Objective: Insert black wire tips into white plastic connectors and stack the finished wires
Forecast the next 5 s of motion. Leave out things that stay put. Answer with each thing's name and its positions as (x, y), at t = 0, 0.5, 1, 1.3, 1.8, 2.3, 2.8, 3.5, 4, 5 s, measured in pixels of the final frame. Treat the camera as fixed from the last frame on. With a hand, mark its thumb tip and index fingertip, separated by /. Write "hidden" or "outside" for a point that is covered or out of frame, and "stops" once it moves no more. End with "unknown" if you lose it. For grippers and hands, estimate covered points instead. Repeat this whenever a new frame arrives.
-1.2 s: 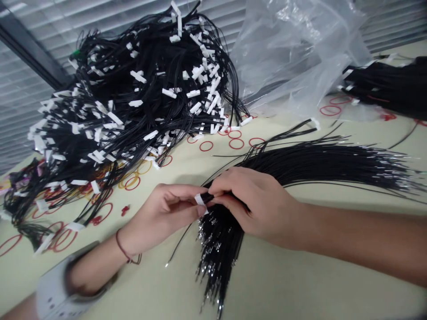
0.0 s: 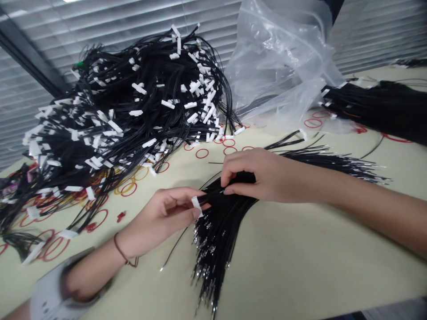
white plastic connector with black wires: (197, 206) (195, 204) (197, 206) (198, 207) (197, 207) (197, 207) (192, 199) (193, 203) (196, 206) (191, 196)
black wire with metal tip: (222, 191) (203, 198) (209, 203) hidden hidden hidden hidden hidden hidden hidden
black wire with metal tip: hidden hidden hidden (212, 175) (214, 163) (213, 163) (210, 200) (209, 203) (211, 205) hidden
left hand: (202, 209)/(210, 198) (202, 208)/(213, 197) (203, 211)/(213, 199) (203, 212)/(211, 200) (202, 211)/(209, 196) (201, 211)/(209, 196) (199, 203)/(205, 192) (201, 206)/(208, 195) (201, 211)/(209, 197) (198, 199)/(202, 187)
right hand: (229, 190)/(229, 190) (222, 198)/(210, 204) (219, 202)/(209, 198) (220, 174)/(214, 174) (215, 163)/(213, 169) (217, 165)/(214, 171) (217, 198)/(215, 203) (217, 201)/(217, 207) (220, 205)/(220, 211) (222, 217)/(222, 227)

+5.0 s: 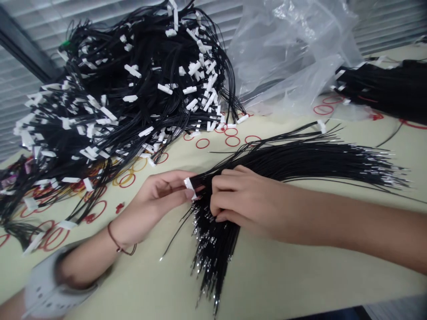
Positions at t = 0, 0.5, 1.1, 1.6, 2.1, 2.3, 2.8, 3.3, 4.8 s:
white plastic connector with black wires: (189, 188) (190, 187) (192, 188) (193, 190) (194, 191) (194, 192) (195, 192) (194, 194) (194, 196)
black wire with metal tip: hidden (211, 199) (214, 185) (214, 189) (212, 190) (210, 193) (211, 191) (211, 193) (209, 196)
left hand: (197, 190)/(202, 178) (196, 189)/(204, 180) (198, 191)/(205, 183) (200, 192)/(211, 179) (201, 197)/(211, 181) (201, 195)/(208, 182) (203, 196)/(212, 186) (201, 198)/(210, 185) (199, 202)/(207, 185)
right hand: (223, 209)/(223, 219) (217, 195)/(217, 200) (222, 184)/(222, 191) (220, 186)/(224, 193) (218, 188)/(221, 196) (216, 191)/(218, 199) (219, 190)/(220, 196) (221, 192)/(222, 199) (219, 196)/(220, 202)

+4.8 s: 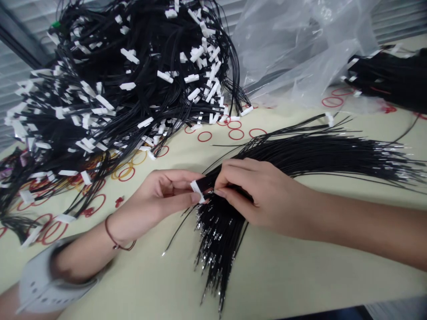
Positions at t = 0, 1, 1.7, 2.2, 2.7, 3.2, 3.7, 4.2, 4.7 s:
left hand: (202, 196)/(211, 179) (205, 194)/(215, 182) (207, 196)/(214, 185) (207, 195)/(214, 184) (206, 196)/(215, 180) (207, 197)/(215, 179) (207, 196)/(218, 174) (207, 193)/(222, 176) (205, 189)/(216, 173)
right hand: (223, 190)/(224, 196) (229, 185)/(216, 172) (234, 187)/(215, 168) (239, 194)/(212, 168) (239, 195)/(211, 170) (230, 189)/(217, 172) (229, 194)/(214, 186) (228, 189)/(216, 184) (226, 180)/(218, 182)

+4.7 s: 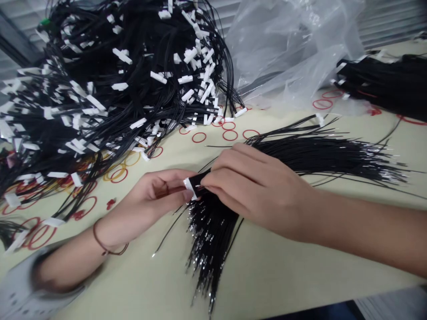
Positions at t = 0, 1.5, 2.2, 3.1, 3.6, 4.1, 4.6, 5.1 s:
white plastic connector with black wires: (189, 188) (191, 188) (186, 179) (187, 184) (191, 187) (192, 189) (194, 191) (194, 192)
black wire with metal tip: hidden hidden hidden (203, 178) (202, 182) (202, 185) stops
left hand: (197, 191)/(208, 175) (197, 196)/(206, 168) (189, 180)/(194, 176) (191, 182)/(201, 174) (193, 186)/(201, 179) (194, 188)/(203, 183) (195, 192)/(206, 186) (195, 191)/(205, 187)
right hand: (216, 182)/(209, 184) (212, 191)/(200, 188) (229, 204)/(215, 214) (213, 175)/(213, 182) (209, 181)/(211, 189) (213, 184)/(210, 193) (212, 184)/(212, 197) (213, 186)/(212, 196)

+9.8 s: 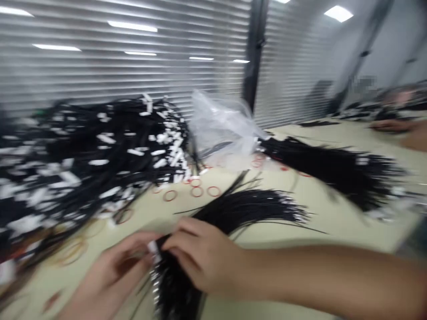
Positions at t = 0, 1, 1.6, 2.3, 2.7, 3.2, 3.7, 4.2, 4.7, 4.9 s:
white plastic connector with black wires: hidden (156, 258) (156, 258) (157, 259) (161, 265) (157, 255) stops
black wire with metal tip: (164, 247) (173, 251) (174, 252) (174, 253) (174, 256) hidden hidden hidden hidden hidden
black wire with metal tip: hidden hidden hidden hidden hidden hidden (177, 272) (176, 256) (178, 246) (179, 242)
right hand: (171, 252)/(160, 249) (184, 247)/(171, 232) (185, 249)/(175, 241) (186, 250)/(174, 234) (184, 252)/(170, 239) (181, 303)/(181, 303) (184, 266)/(182, 274) (182, 252)/(178, 261) (187, 239)/(187, 246) (188, 238)/(184, 247)

